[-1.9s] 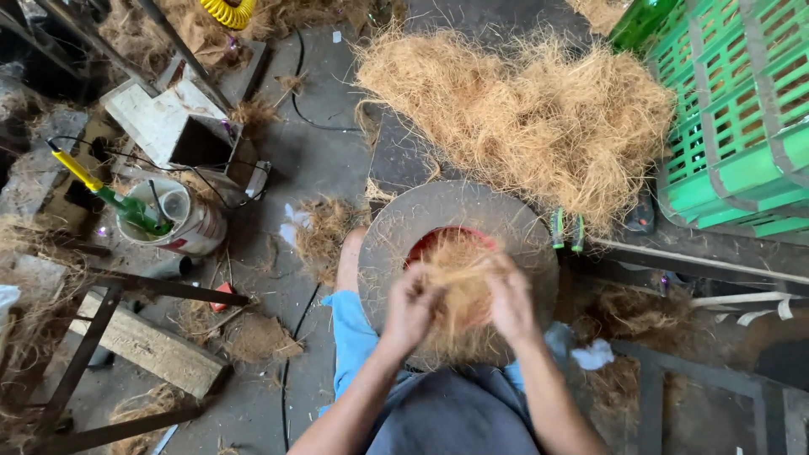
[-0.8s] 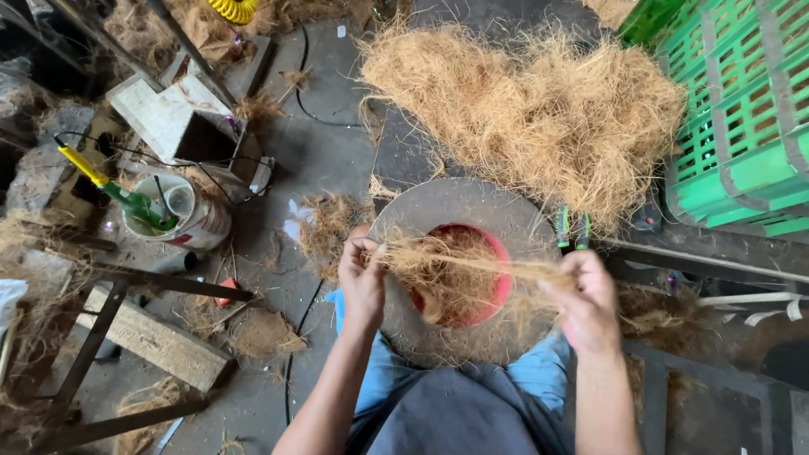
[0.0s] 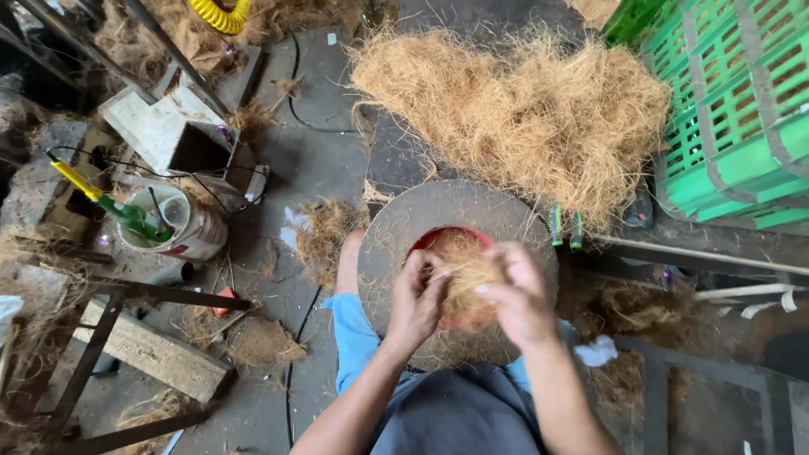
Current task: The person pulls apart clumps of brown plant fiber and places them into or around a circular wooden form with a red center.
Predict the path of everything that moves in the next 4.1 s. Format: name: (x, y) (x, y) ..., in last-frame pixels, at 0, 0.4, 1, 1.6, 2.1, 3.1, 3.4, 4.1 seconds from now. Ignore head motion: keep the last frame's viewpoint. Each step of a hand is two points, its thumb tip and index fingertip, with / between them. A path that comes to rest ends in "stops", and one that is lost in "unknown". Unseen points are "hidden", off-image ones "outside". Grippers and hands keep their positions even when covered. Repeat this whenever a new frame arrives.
clump of brown plant fiber: (469, 281) (466, 289) (446, 302) (457, 265) (458, 262) (455, 271) (457, 276) (490, 264)
left hand: (448, 269)/(443, 266) (462, 272)/(459, 254) (425, 257)/(427, 259) (450, 271)/(443, 275) (459, 284)/(440, 276) (446, 279)/(447, 272) (427, 282)/(421, 274) (406, 256)/(403, 251)
right hand: (483, 286)/(491, 253) (480, 271)/(482, 257) (448, 287)/(449, 267) (493, 258)/(498, 245) (483, 265)/(479, 273) (448, 283)/(448, 260) (478, 276)/(481, 273) (501, 272)/(507, 258)

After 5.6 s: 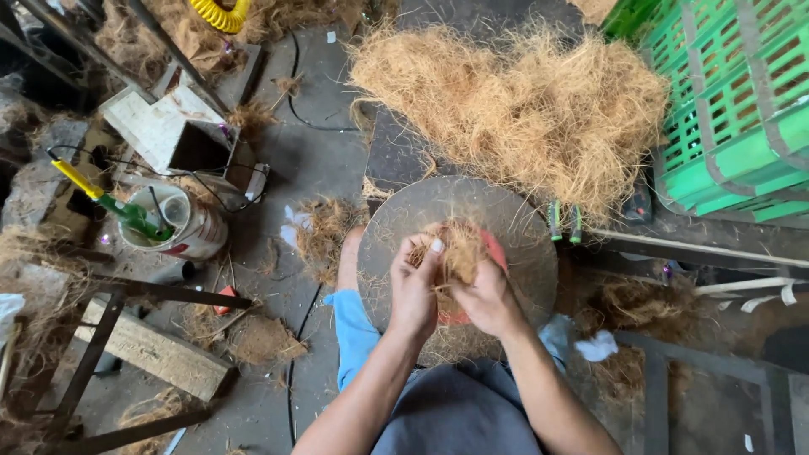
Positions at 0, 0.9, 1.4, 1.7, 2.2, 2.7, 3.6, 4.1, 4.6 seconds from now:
clump of brown plant fiber: (460, 253) (496, 263) (556, 269) (472, 259) (457, 264) (646, 247) hidden hidden hidden
long bunch of brown plant fiber: hidden hidden hidden hidden hidden hidden (601, 178) (711, 197) (608, 230)
left hand: (437, 240)/(435, 241) (426, 244)/(410, 243) (275, 239)/(248, 231) (413, 266)/(406, 232) (420, 266)/(412, 263) (375, 284)/(367, 267) (556, 194)/(593, 139) (547, 180)/(570, 124) (551, 181)/(588, 108)
right hand: (441, 273)/(444, 237) (488, 270)/(497, 222) (532, 272)/(529, 248) (475, 287)/(476, 236) (487, 276)/(495, 234) (667, 241)/(631, 229) (615, 189)/(609, 175) (765, 228)/(780, 201) unknown

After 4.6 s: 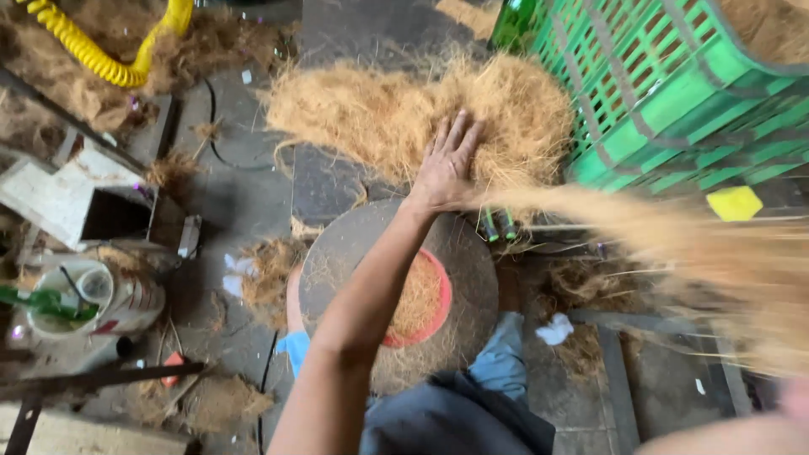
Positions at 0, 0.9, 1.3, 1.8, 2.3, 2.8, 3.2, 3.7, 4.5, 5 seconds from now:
long bunch of brown plant fiber: (517, 238) (410, 303) (416, 277) (389, 289) (383, 287) (391, 296) (397, 354) (388, 307) (392, 305) (385, 321)
left hand: (465, 197)/(479, 126) (386, 305)/(378, 313) (330, 300)/(335, 304) (358, 297)/(346, 287) (350, 312)/(334, 294) (371, 319)/(366, 314) (376, 341)/(356, 317) (375, 323)/(354, 288) (388, 307)/(383, 287) (373, 308)/(375, 309)

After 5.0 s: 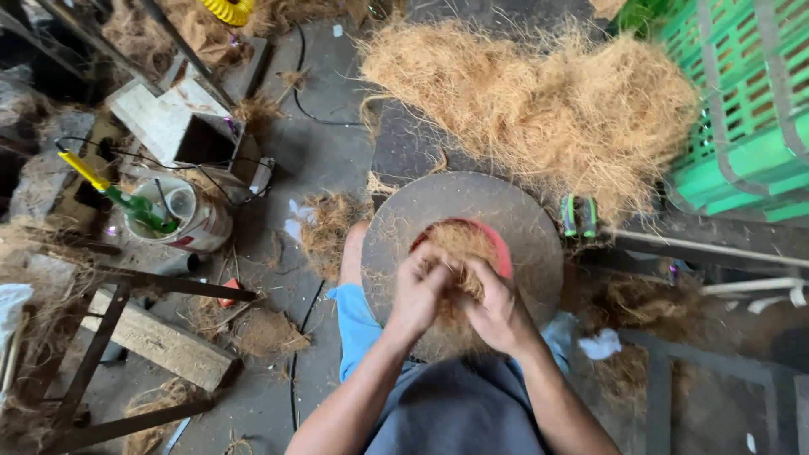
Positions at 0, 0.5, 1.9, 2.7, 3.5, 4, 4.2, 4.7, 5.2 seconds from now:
long bunch of brown plant fiber: (458, 278) (465, 271) (471, 257) (461, 247) (461, 269) (555, 318) (623, 316) (467, 320) (542, 290)
left hand: (446, 263)/(448, 264) (462, 257)/(459, 251) (461, 262)/(448, 234) (424, 234)/(439, 213) (429, 265)/(428, 230) (311, 230)/(304, 218) (280, 240)/(284, 231) (323, 242)/(344, 240) (373, 269)/(375, 244)
right hand: (457, 282)/(464, 245) (492, 261)/(486, 272) (500, 248)/(495, 244) (457, 267)/(472, 215) (442, 267)/(444, 248) (554, 318)/(547, 306) (618, 309)/(621, 294) (446, 326)/(432, 316) (533, 292)/(522, 298)

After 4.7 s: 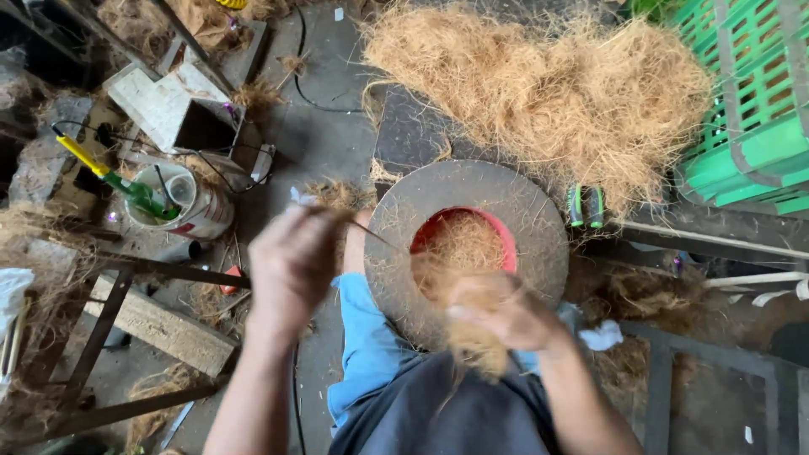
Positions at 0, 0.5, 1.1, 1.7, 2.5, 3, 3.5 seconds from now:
long bunch of brown plant fiber: (470, 310) (546, 279) (478, 282) (478, 263) (471, 248) (467, 249) (575, 226)
left hand: (325, 229)/(346, 228) (376, 258)/(377, 232) (460, 268)/(457, 272) (448, 262)/(443, 254) (443, 237)/(449, 210) (437, 250)/(435, 230) (471, 281)/(466, 274)
right hand: (450, 315)/(435, 305) (538, 282)/(526, 287) (486, 246)/(477, 248) (517, 218)/(517, 221) (489, 251)/(490, 226) (485, 258)/(490, 245) (563, 218)/(580, 188)

